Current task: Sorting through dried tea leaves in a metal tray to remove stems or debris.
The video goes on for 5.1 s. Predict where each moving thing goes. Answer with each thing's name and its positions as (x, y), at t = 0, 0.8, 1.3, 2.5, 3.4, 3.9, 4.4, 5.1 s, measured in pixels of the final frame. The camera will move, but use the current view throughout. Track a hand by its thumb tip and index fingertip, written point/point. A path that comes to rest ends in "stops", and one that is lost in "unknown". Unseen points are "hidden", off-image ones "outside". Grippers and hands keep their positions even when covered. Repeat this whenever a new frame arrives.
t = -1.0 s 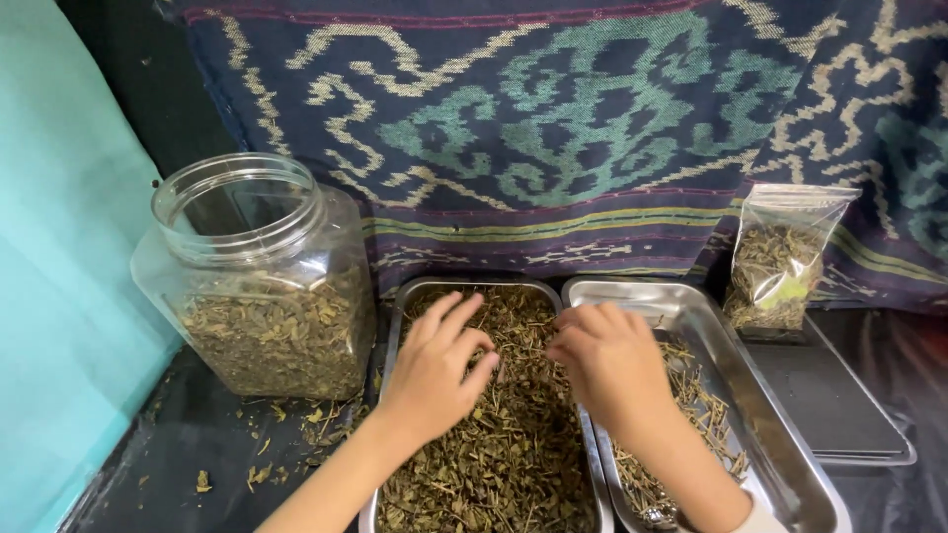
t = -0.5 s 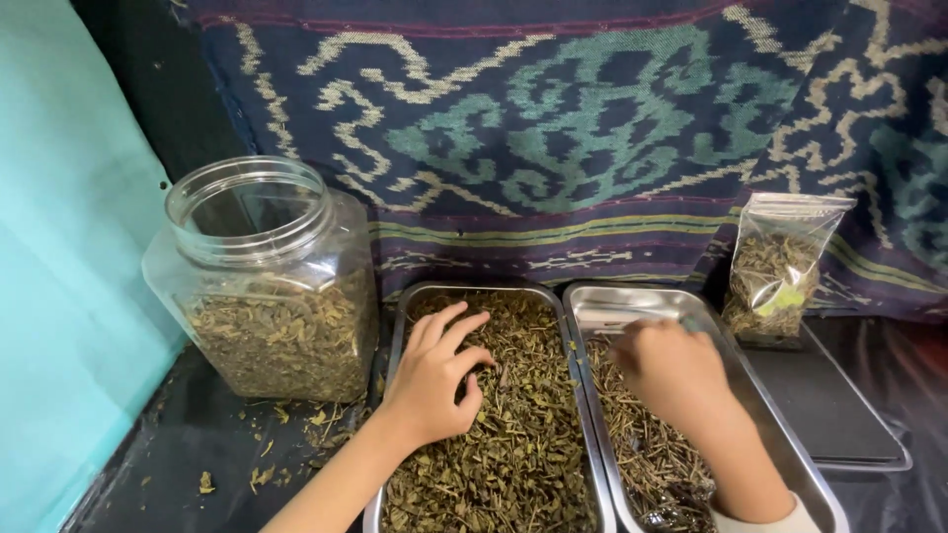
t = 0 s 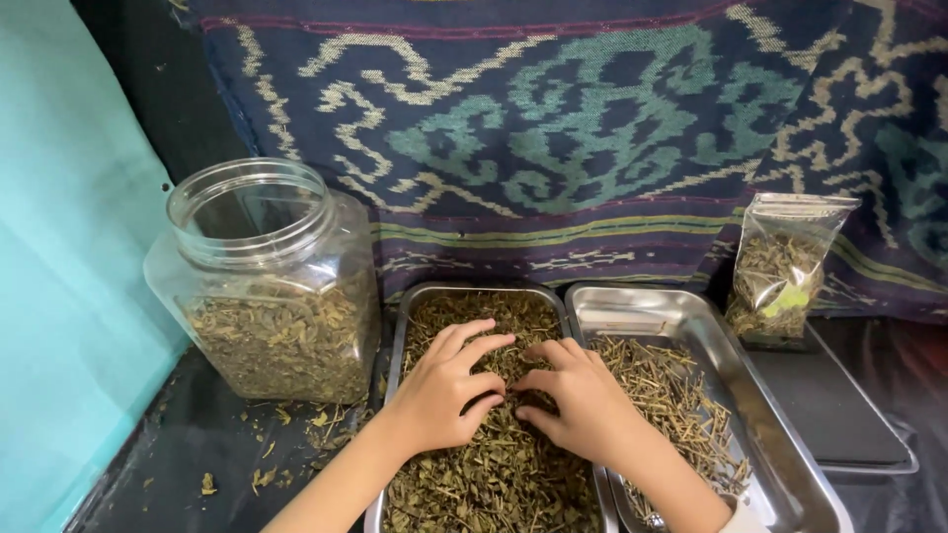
thin dried tea stem: hidden hidden hidden hidden hidden (498, 416) (599, 369) hidden
left hand: (500, 397)/(501, 395) (499, 393)/(495, 388) (465, 367)/(457, 377) (466, 414)/(484, 416) (466, 359)/(480, 352) (473, 368)/(486, 367) (472, 374)/(485, 371) (485, 379)/(487, 377)
right hand: (518, 414)/(516, 390) (509, 399)/(513, 386) (639, 368)/(643, 361) (548, 387)/(541, 368) (504, 416)/(494, 398) (506, 420)/(510, 413) (610, 379)/(599, 378) (547, 388)/(543, 383)

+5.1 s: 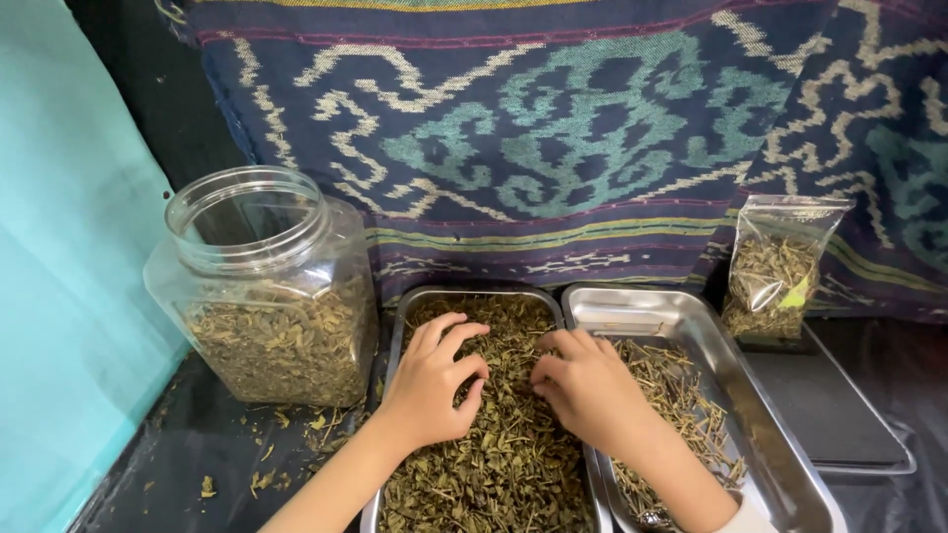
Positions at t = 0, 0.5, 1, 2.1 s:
thin dried tea stem: hidden hidden (511, 428) (600, 383)
left hand: (479, 382)/(482, 380) (483, 365)/(479, 366) (478, 363)/(469, 368) (451, 346)/(457, 342)
right hand: (542, 391)/(538, 385) (521, 425)/(521, 408) (517, 433)/(517, 424) (605, 385)/(606, 382)

